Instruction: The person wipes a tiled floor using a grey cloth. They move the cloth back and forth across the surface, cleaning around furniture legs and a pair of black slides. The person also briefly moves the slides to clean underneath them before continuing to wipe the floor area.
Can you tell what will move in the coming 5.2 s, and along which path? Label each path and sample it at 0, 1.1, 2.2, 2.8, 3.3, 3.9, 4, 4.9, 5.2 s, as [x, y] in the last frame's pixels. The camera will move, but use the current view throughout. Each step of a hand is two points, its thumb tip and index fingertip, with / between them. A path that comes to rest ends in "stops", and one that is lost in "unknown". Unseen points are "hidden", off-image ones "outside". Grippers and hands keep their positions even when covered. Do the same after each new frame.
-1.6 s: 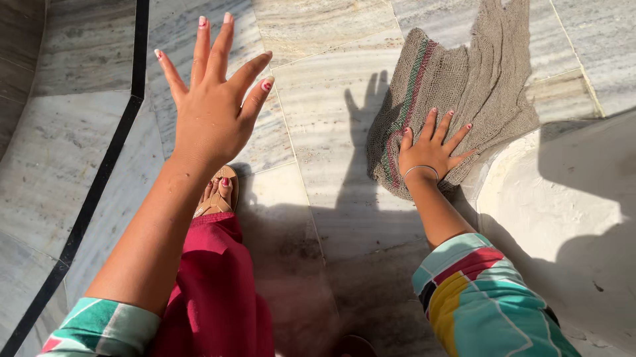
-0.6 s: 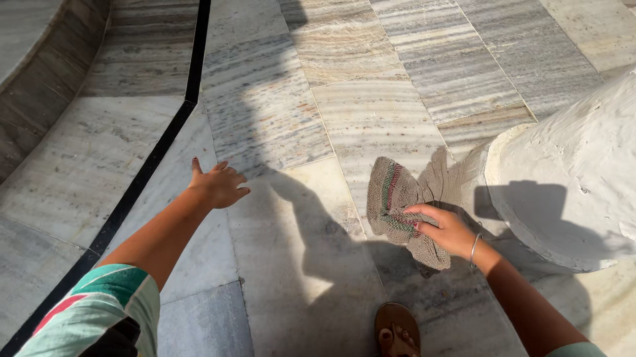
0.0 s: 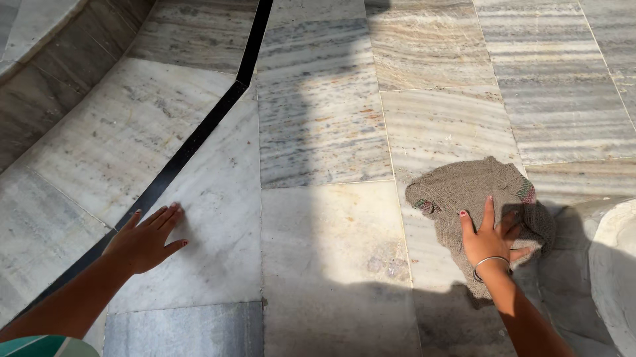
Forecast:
grey knitted cloth: [479, 208] [11, 288] hidden [54, 303] [224, 193] [249, 149] [167, 142] [194, 166] [385, 250]
left hand: [185, 244]/[177, 210] [188, 249]/[170, 214] [95, 293]/[59, 282] [12, 327]/outside outside outside outside outside outside
right hand: [462, 215]/[491, 197] [20, 325]/outside unknown

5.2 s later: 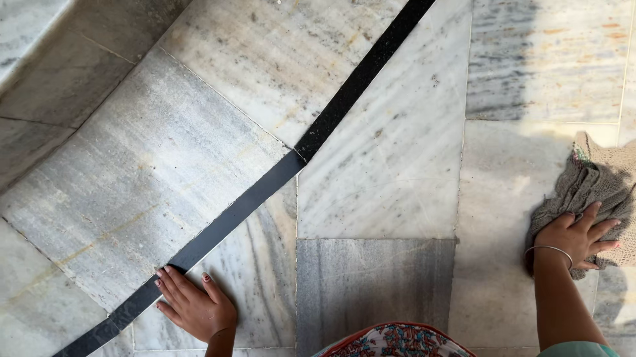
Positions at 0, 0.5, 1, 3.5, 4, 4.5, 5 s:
grey knitted cloth: [588, 203] [320, 183] [437, 237] outside outside outside outside
left hand: [201, 272]/[165, 266] [201, 273]/[163, 267] [290, 232]/[259, 211] [561, 355]/[563, 323] outside/[571, 337] outside outside
right hand: [568, 211]/[592, 196] [305, 248]/[299, 218] [440, 266]/[446, 242] outside outside outside outside

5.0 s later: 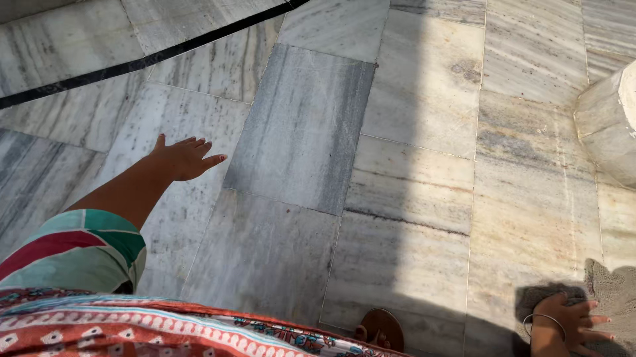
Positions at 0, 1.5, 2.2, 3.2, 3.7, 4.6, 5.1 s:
grey knitted cloth: [586, 302] [360, 217] [356, 126] [164, 92] [365, 180] [305, 132] [17, 88]
left hand: [220, 157]/[208, 144] [114, 214]/[106, 195] [100, 224]/[95, 203] [62, 79]/[55, 72] outside outside outside
right hand: [572, 288]/[615, 302] [332, 229]/[359, 212] [319, 120]/[338, 103] [166, 113]/[167, 98] [338, 181]/[364, 177] [274, 125]/[299, 113] [11, 136]/[1, 117]

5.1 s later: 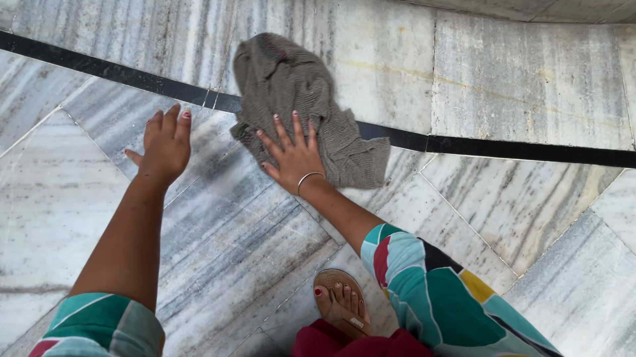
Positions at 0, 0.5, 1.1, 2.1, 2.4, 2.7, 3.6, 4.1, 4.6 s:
grey knitted cloth: [296, 109] [402, 146] [500, 58] outside outside outside outside [154, 13] [164, 52]
left hand: [185, 114]/[176, 106] [211, 112]/[196, 98] [185, 77]/[161, 49] [41, 81]/outside [35, 81]/outside [49, 84]/[12, 78] [33, 86]/outside [39, 85]/outside [38, 83]/outside
right hand: [267, 166]/[264, 133] [393, 176]/[401, 151] [452, 54]/[474, 32] outside outside outside outside [143, 38]/[155, 14] [148, 50]/[166, 27]

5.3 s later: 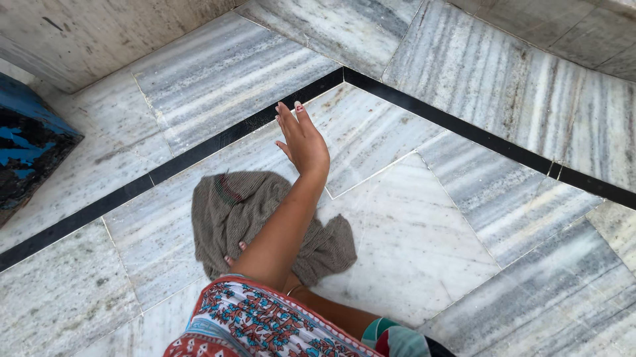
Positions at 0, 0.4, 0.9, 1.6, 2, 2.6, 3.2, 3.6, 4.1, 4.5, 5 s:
grey knitted cloth: [253, 220] [347, 140] outside [311, 196] [259, 254] [309, 152] [151, 109] [89, 256] [191, 157] [377, 129] [139, 184]
left hand: [301, 106]/[281, 103] [329, 126]/[311, 110] [321, 162]/[305, 139] [264, 151]/[245, 129] [169, 151]/[158, 132] [141, 211]/[111, 205] [140, 211]/[108, 203] [34, 258]/outside [100, 247]/[71, 240] [97, 298]/[59, 306] [95, 296]/[54, 306]
right hand: [242, 277]/[228, 251] [332, 171]/[331, 145] outside [268, 239]/[272, 212] [268, 245]/[253, 220] [292, 163]/[302, 129] [125, 139]/[124, 98] [95, 293]/[47, 276] [181, 172]/[176, 141] [363, 137]/[385, 113] [106, 225]/[119, 179]

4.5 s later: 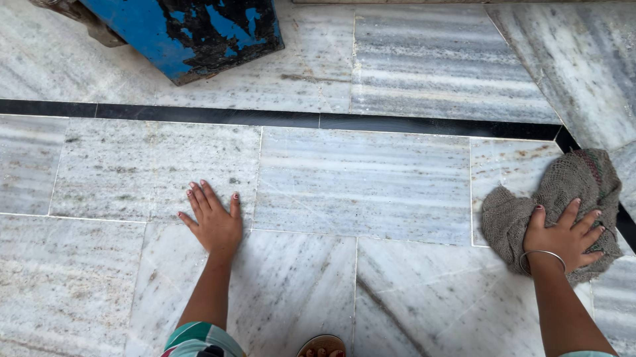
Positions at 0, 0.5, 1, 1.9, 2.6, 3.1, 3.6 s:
grey knitted cloth: [558, 210] [314, 123] [241, 224] [538, 325] [441, 304] outside outside
left hand: [230, 196]/[199, 183] [231, 193]/[197, 181] [187, 186]/[152, 175] [527, 229]/[539, 219] outside outside outside
right hand: [539, 208]/[578, 200] [269, 141]/[299, 107] [226, 248]/[215, 224] [481, 302]/[527, 298] [404, 324]/[425, 294] outside outside

